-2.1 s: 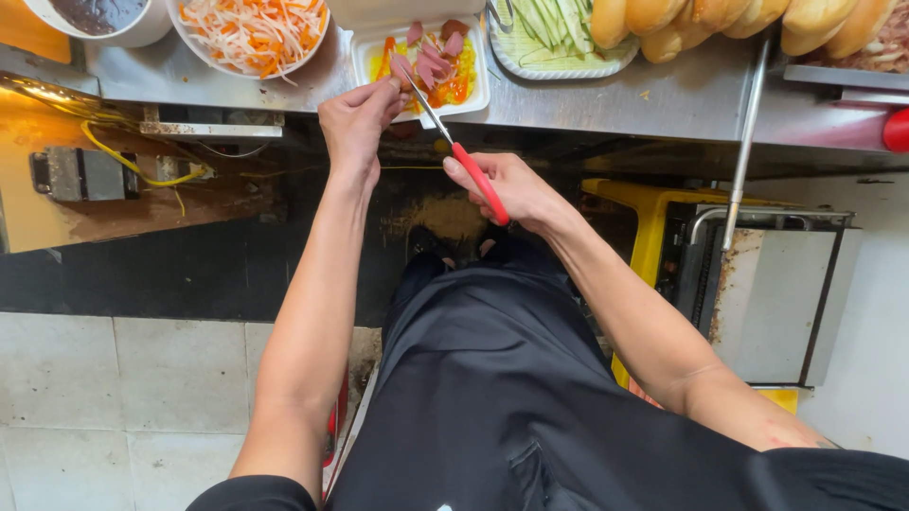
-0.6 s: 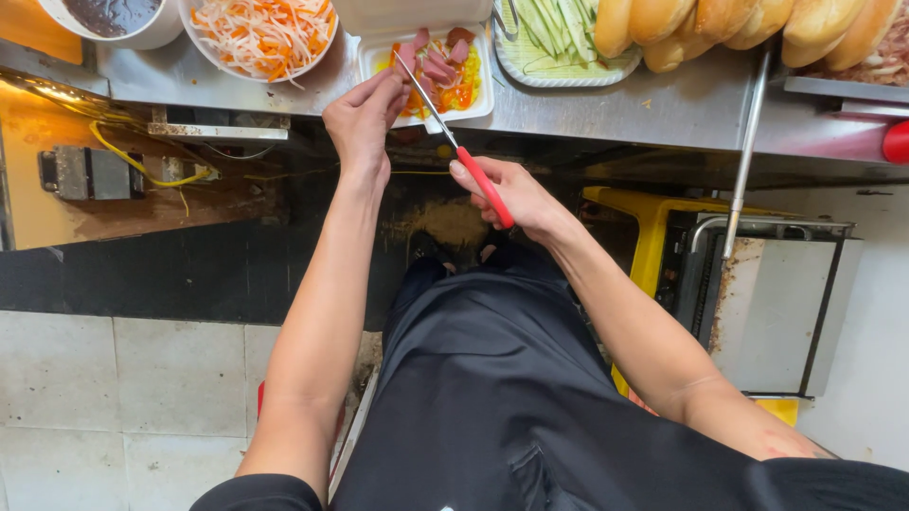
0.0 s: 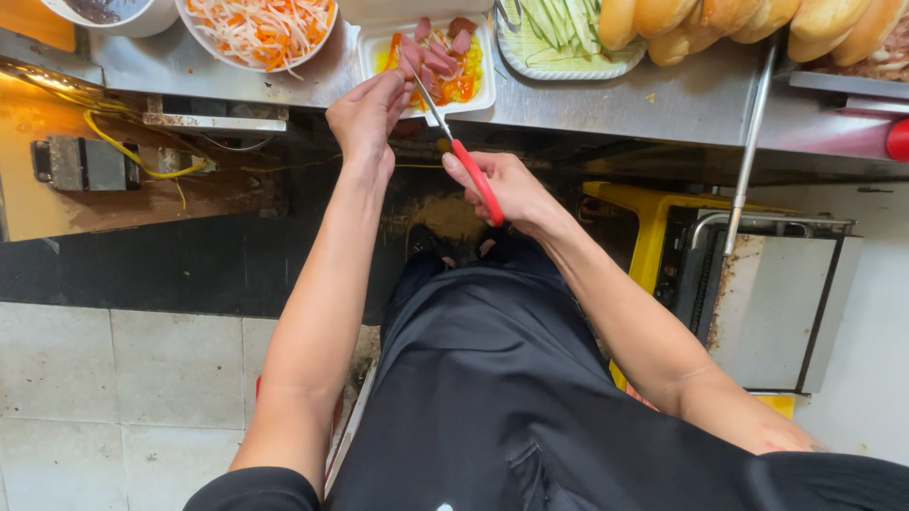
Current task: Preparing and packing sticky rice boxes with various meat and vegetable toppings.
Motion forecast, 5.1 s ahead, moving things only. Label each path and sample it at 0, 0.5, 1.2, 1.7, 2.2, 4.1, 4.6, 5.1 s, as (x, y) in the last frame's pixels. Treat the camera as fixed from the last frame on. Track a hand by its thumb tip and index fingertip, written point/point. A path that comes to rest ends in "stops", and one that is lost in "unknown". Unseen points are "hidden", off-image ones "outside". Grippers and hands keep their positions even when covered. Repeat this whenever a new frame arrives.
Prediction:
red-handled scissors: (454, 145) (499, 137) (526, 64) (538, 51) outside outside stops
white foam takeaway box: (425, 51) (425, 51) (429, 41) (411, 21) (260, 43) outside outside outside
left hand: (400, 74)/(401, 71) (397, 69)/(385, 62) (371, 74)/(384, 98) (335, 64)/(368, 37) (210, 109)/(281, 48) outside outside outside
right hand: (449, 155)/(455, 180) (498, 161)/(485, 159) (498, 84)/(522, 64) (508, 77)/(526, 42) outside unknown

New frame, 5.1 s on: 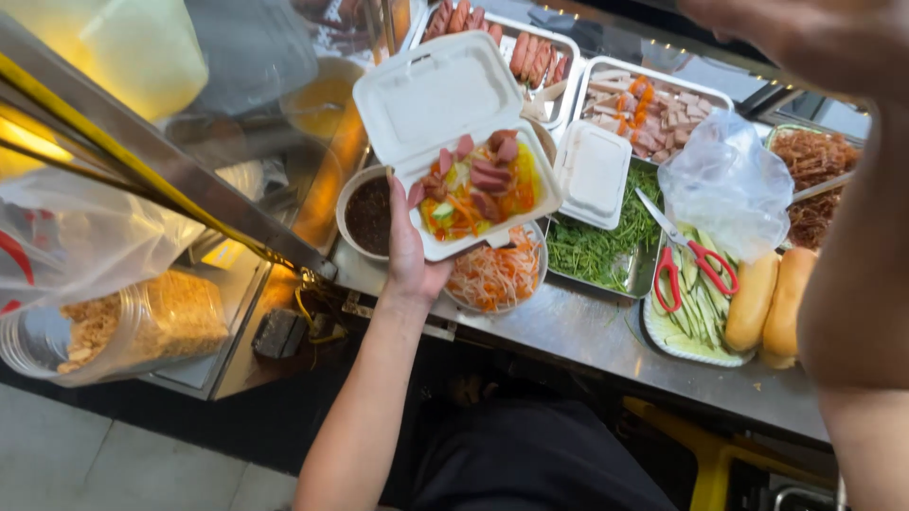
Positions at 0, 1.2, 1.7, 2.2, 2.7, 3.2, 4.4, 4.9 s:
white foam takeaway box: (456, 145) (428, 123) (426, 118) (435, 147) (468, 212) (466, 244) (301, 375) (307, 363)
metal tongs: hidden hidden hidden hidden (601, 262) (640, 250) hidden (573, 285)
ladle with dark brown handle: hidden hidden hidden hidden hidden hidden (373, 187) (425, 152)
left hand: (388, 175)/(447, 150) (357, 172)/(410, 138) (358, 166)/(412, 135) (367, 188)/(420, 155) (399, 243)/(459, 215) (403, 283)/(456, 247) (278, 468)/(296, 395) (286, 458)/(302, 381)

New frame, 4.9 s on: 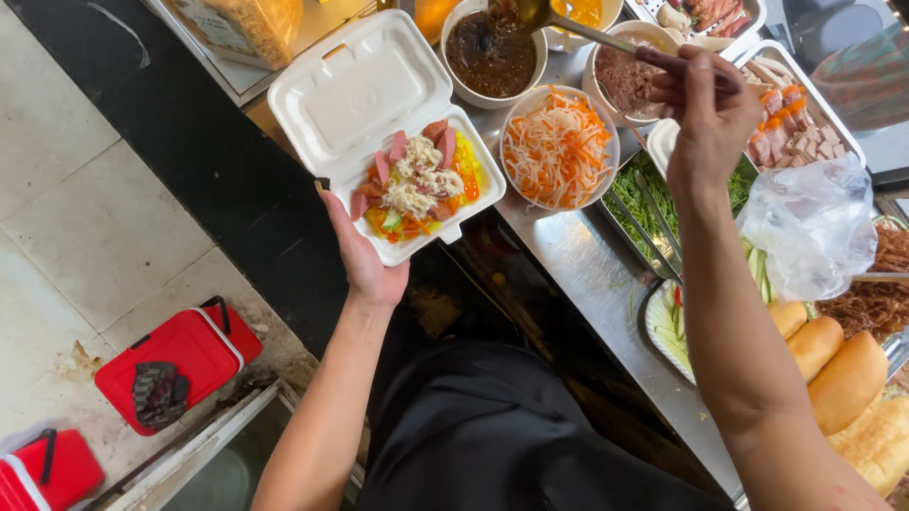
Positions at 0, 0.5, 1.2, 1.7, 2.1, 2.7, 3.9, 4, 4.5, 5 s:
white foam takeaway box: (386, 136) (374, 137) (356, 151) (387, 135) (349, 138) (19, 81) outside outside (284, 82) (671, 386)
ladle with dark brown handle: (611, 41) (587, 148) (635, 109) (645, 89) (546, 77) hidden hidden hidden (627, 124) (627, 124)
pinch of fried shallots: hidden hidden hidden hidden hidden hidden (116, 31) (126, 25) (350, 184) hidden
left hand: (319, 195)/(366, 153) (322, 189)/(380, 132) (281, 215)/(340, 141) (315, 199)/(365, 139) (272, 215)/(329, 148) (6, 189)/(87, 123) outside/(88, 13) outside/(90, 15) (198, 121)/(311, 118) (584, 247)/(630, 290)
right hand: (701, 59)/(684, 52) (741, 162)/(716, 171) (863, 245)/(806, 224) (812, 175)/(773, 162) (582, 124)/(582, 104) outside outside outside (480, 22)/(427, 53) (661, 349)/(656, 300)

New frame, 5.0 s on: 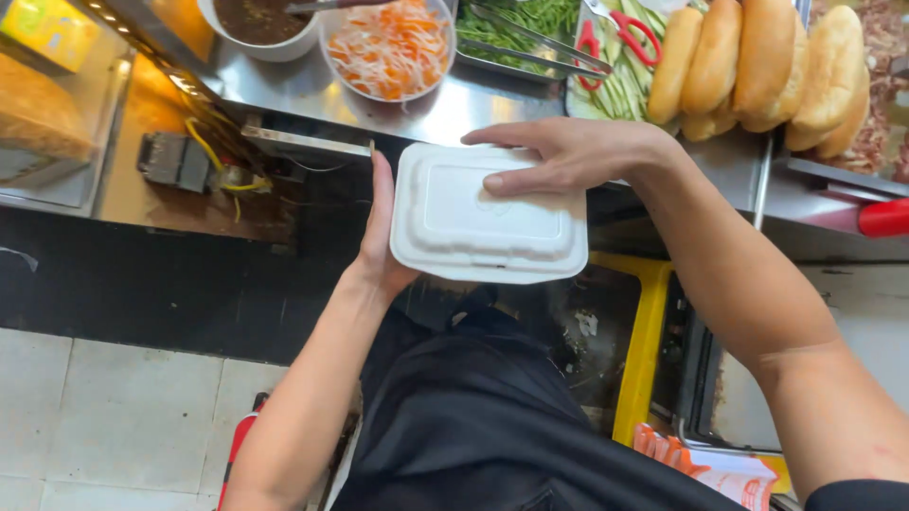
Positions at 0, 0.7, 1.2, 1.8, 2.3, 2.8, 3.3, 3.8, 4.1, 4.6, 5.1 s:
white foam takeaway box: (489, 213) (610, 118) (549, 42) outside outside outside outside outside outside (443, 229) (473, 130)
clear plastic bag: outside outside outside outside outside outside (536, 123) (354, 234) (378, 233) (378, 218) (516, 156)
left hand: (370, 157)/(453, 153) (554, 144)/(575, 142) (456, 122)/(470, 125) (525, 28)/(537, 39) outside outside (469, 191)/(433, 201) (399, 230)/(336, 208) (302, 209)/(283, 198) (393, 219)/(332, 192) (474, 194)/(444, 167)
right hand: (489, 184)/(466, 144) (604, 138)/(602, 104) (557, 71)/(563, 58) outside outside (714, 9)/outside outside outside outside (471, 203)/(449, 223) (488, 156)/(490, 136)

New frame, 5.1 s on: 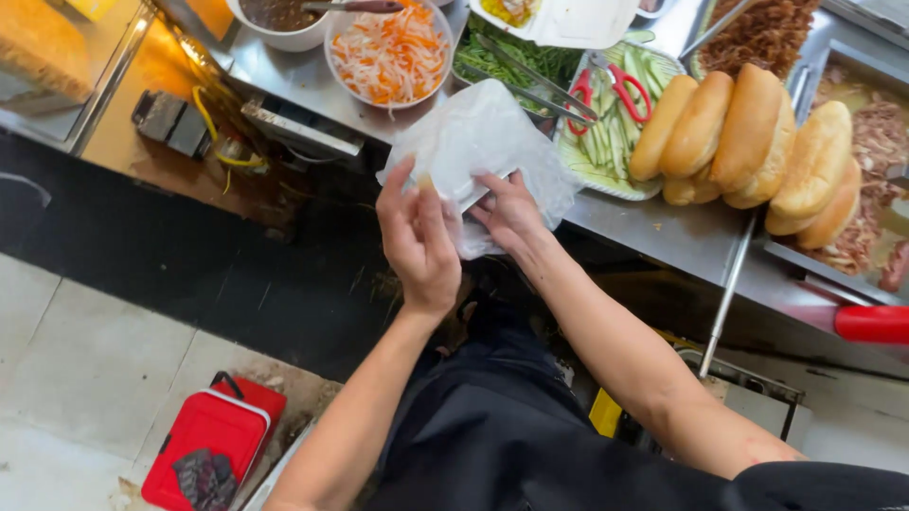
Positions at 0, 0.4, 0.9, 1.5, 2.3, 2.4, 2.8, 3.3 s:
white foam takeaway box: (469, 145) (490, 150) (482, 160) stops
white foam takeaway box: (551, 17) (551, 17) (551, 17) outside outside outside outside (533, 110)
clear plastic bag: (483, 173) (509, 156) (511, 149) (495, 154) (505, 157) (509, 157) (499, 186) (445, 136)
left hand: (435, 201)/(411, 170) (471, 160)/(426, 90) (464, 136)/(427, 82) (438, 163)/(407, 101) (425, 116)/(434, 91) (437, 95)/(451, 80) (473, 88)/(485, 68) (421, 134)/(380, 66)
right hand: (478, 172)/(487, 154) (503, 172)/(506, 167) (646, 22)/(644, 30) outside/(540, 3) outside outside (536, 60)/(528, 33) (565, 135)/(534, 133)

